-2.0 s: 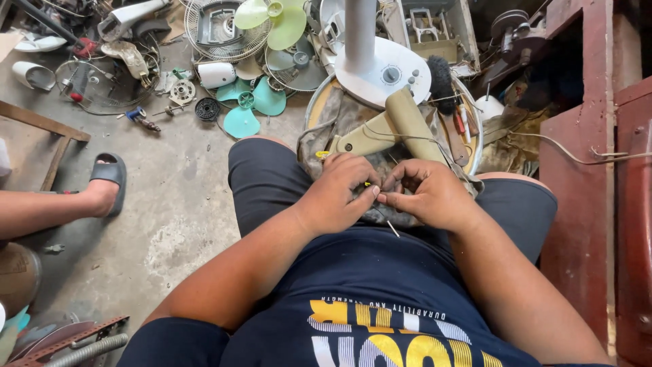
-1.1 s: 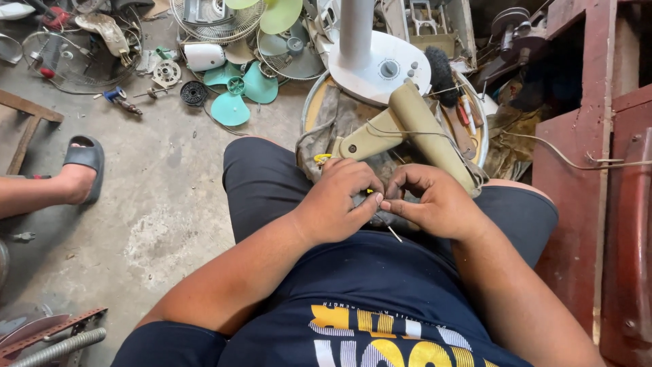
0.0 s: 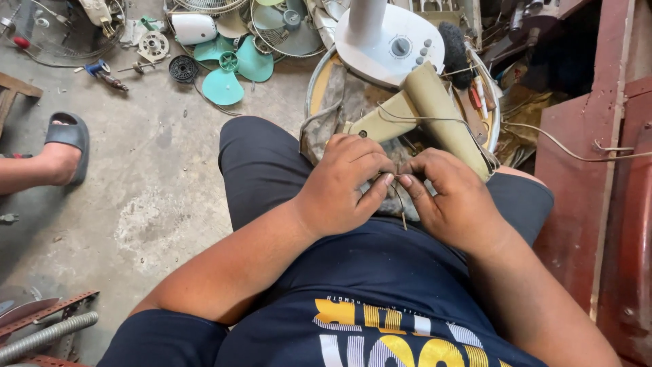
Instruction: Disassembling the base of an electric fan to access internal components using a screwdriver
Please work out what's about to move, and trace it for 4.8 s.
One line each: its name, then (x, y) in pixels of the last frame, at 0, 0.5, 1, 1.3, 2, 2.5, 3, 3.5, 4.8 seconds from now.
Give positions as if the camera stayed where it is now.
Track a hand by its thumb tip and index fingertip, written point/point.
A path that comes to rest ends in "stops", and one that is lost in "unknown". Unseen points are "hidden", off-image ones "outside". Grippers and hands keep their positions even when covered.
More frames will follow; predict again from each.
bunch of yellow and grey fan wires: (390, 175) (389, 176) (381, 180) (375, 176) (382, 178) (381, 180) (378, 176) stops
right hand: (403, 174)/(402, 175) (406, 179)/(410, 169) (404, 179)/(401, 177) (416, 175)/(417, 168) (405, 175)/(403, 173) (398, 185)/(400, 178) (397, 179)/(400, 171) (397, 180)/(398, 175) (395, 179)/(395, 174)

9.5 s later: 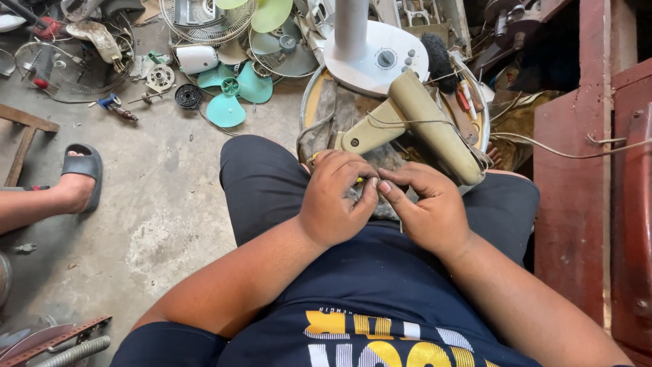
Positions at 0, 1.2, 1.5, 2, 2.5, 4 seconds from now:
bunch of yellow and grey fan wires: (367, 180) (374, 183) (381, 182) stops
right hand: (381, 179)/(379, 173) (389, 177)/(389, 179) (390, 179)/(391, 180) (392, 175)/(392, 176) (385, 177)/(387, 172) (386, 173)/(384, 170)

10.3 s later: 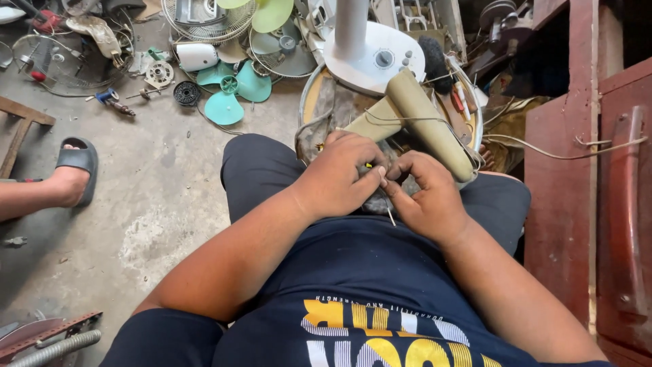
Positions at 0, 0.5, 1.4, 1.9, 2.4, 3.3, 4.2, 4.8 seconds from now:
bunch of yellow and grey fan wires: (375, 167) (377, 165) (380, 170) (385, 174) (383, 168) (381, 166) (375, 179) (363, 180)
left hand: (381, 169)/(383, 173) (377, 163)/(380, 162) (380, 172)/(381, 169) (382, 173)/(383, 173) (379, 166)/(380, 164) (376, 167)/(375, 163) (373, 174)/(368, 178) (363, 169)/(360, 172)
right hand: (382, 178)/(391, 178) (392, 166)/(392, 164) (392, 169)/(390, 169) (391, 173)/(394, 175) (391, 167)/(390, 166) (391, 166)/(391, 161) (380, 176)/(382, 176) (394, 171)/(394, 173)

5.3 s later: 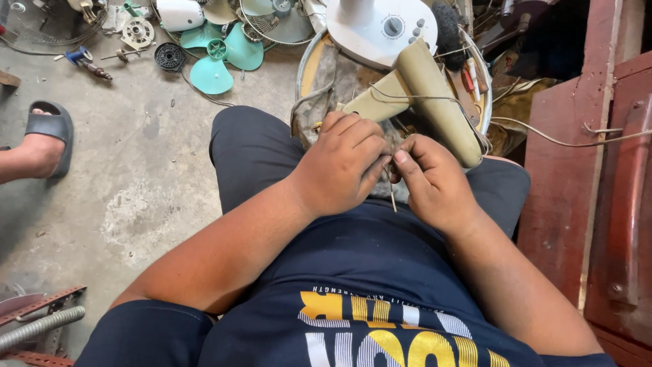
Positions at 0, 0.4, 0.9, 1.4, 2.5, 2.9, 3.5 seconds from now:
right hand: (401, 150)/(395, 168) (395, 153)/(395, 163) (406, 157)/(411, 157) (394, 157)/(394, 154) (402, 159)/(401, 161) stops

